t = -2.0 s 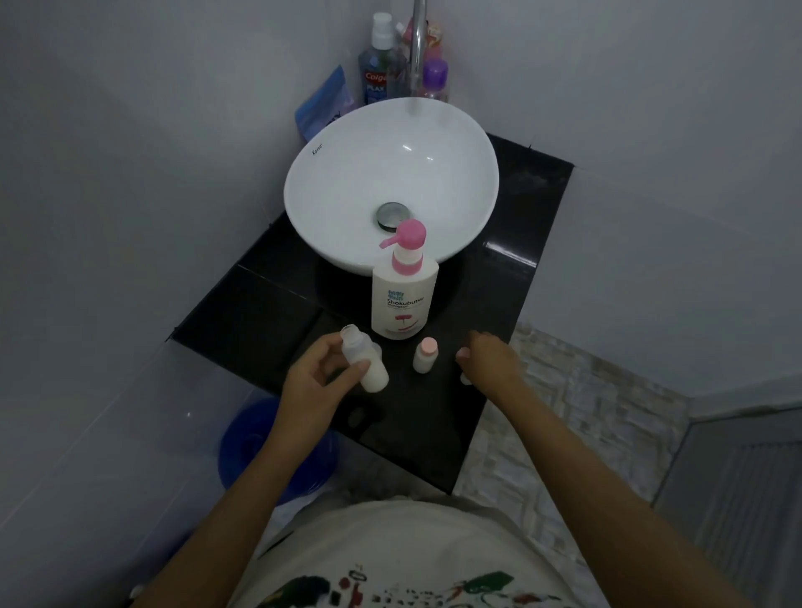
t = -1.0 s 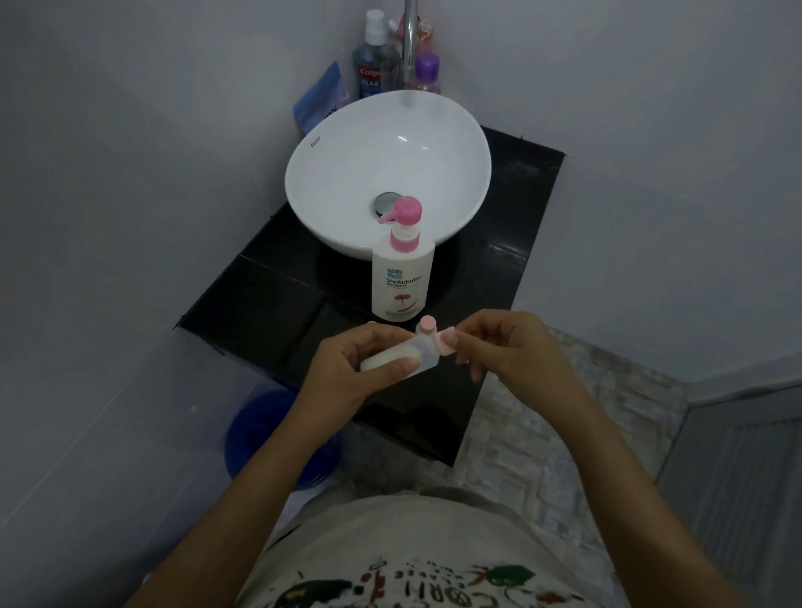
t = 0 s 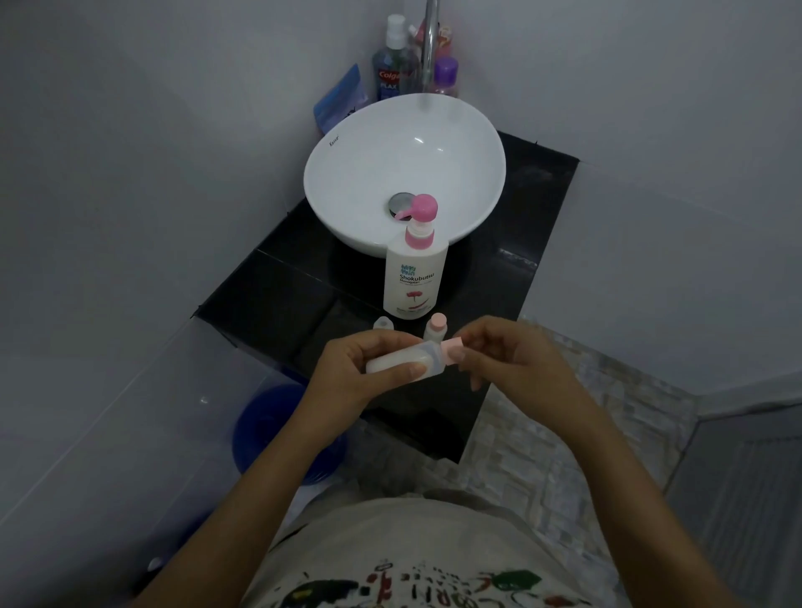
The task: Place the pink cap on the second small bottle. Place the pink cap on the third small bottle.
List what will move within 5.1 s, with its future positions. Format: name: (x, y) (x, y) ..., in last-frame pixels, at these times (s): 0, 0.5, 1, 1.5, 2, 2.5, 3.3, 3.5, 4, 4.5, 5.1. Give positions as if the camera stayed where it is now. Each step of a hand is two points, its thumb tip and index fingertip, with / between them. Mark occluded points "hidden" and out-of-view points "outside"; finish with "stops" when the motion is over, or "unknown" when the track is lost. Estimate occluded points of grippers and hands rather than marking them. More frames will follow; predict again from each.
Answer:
small translucent bottle: (407, 362) (410, 354) (411, 355) (411, 355) (417, 337) (401, 331) (405, 323) stops
small translucent bottle: (382, 326) (382, 326) (382, 326) (382, 326) (382, 326) (382, 326) (382, 330) (380, 328) (360, 333) (391, 336) (391, 341)
small pink cap: (452, 351) (452, 345) (451, 346) (451, 344) (430, 325) (421, 322) (409, 317) stops
small white cap: (474, 351) (474, 351) (474, 351) (474, 351) (474, 351) (474, 351) (474, 351) (474, 351) (474, 352) (429, 314) (431, 324)
left hand: (418, 368)/(425, 340) (422, 361)/(430, 334) (419, 362)/(426, 336) (424, 366)/(424, 340) (396, 372)/(385, 346) (348, 375)/(346, 364) (394, 347)/(385, 321) (388, 340)/(381, 315) (366, 343)/(357, 316) (395, 341)/(401, 321) (399, 348)/(407, 322)
right hand: (452, 345)/(446, 345) (457, 338)/(449, 325) (453, 336)/(448, 337) (453, 340)/(445, 337) (427, 325)/(425, 315) (407, 320)/(406, 312) (460, 329)/(467, 309) (466, 348)/(477, 328) (475, 345)/(479, 350) (436, 320)/(429, 304) (428, 324)/(428, 315)

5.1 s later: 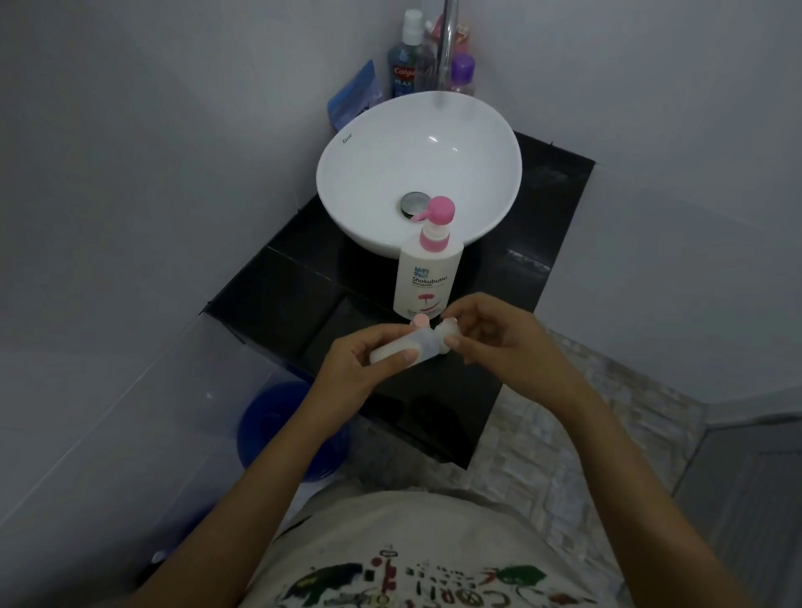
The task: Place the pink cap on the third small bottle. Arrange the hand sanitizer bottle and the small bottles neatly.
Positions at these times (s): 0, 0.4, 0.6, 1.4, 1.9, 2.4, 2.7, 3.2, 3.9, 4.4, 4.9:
white pump bottle with pink top: (427, 271) (427, 271) (427, 271) (427, 271) (427, 271) (427, 271) (427, 271) (427, 270) (379, 239) (239, 237) (224, 238)
small translucent bottle: (406, 349) (405, 355) (405, 354) (404, 345) (404, 356) (388, 333) stops
small white cap: (447, 331) (444, 338) (444, 339) (442, 327) (437, 340) (394, 320) stops
left hand: (413, 354)/(421, 328) (412, 358)/(420, 334) (412, 359)/(420, 334) (409, 346)/(416, 323) (416, 368)/(412, 337) (395, 346)/(390, 323) (394, 344)/(391, 319) (395, 296)/(389, 265) (364, 266)/(353, 240) (237, 261)/(216, 248) (225, 261)/(206, 255)
right hand: (444, 331)/(443, 321) (438, 331)/(442, 338) (440, 331)/(439, 324) (443, 327)/(438, 316) (435, 338)/(433, 329) (468, 324)/(470, 322) (476, 319)/(480, 313) (448, 295)/(450, 269) (400, 258)/(394, 233) (269, 246)/(251, 225) (252, 245)/(238, 228)

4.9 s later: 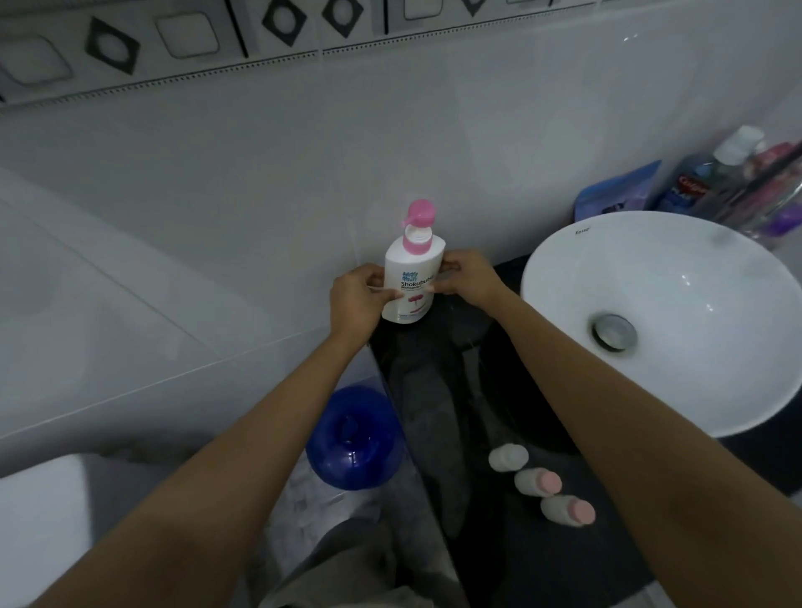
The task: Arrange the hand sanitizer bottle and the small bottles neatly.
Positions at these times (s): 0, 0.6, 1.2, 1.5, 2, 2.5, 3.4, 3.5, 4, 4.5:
small bottle with pink cap: (566, 510) (566, 510) (566, 510) (566, 510) (566, 510) (566, 510) (566, 510) (566, 510) (564, 510) (520, 417)
small translucent bottle: (535, 483) (535, 483) (535, 483) (535, 484) (487, 400) (425, 328) stops
small translucent bottle: (506, 459) (506, 459) (506, 459) (506, 460) (442, 377) (399, 329) stops
small pink cap: (549, 483) (549, 483) (549, 483) (546, 479) (500, 391) (429, 314) (423, 311) stops
small white cap: (516, 456) (516, 456) (516, 456) (515, 454) (444, 368) (397, 319) stops
left hand: (401, 295)/(389, 281) (397, 295)/(379, 275) (508, 487)/(519, 429) (506, 478)/(516, 454) (447, 388)/(443, 367) (404, 338)/(396, 329) (403, 352)/(390, 334) (411, 369)/(403, 352) (453, 450)/(441, 427) (435, 457)/(446, 423)
right hand: (431, 292)/(428, 269) (436, 291)/(449, 263) (536, 486)/(560, 463) (535, 490)/(551, 485) (484, 409)/(498, 395) (426, 329)/(434, 330) (439, 343)/(448, 318) (458, 354)/(466, 332) (558, 511)/(594, 484) (510, 424)/(523, 417)

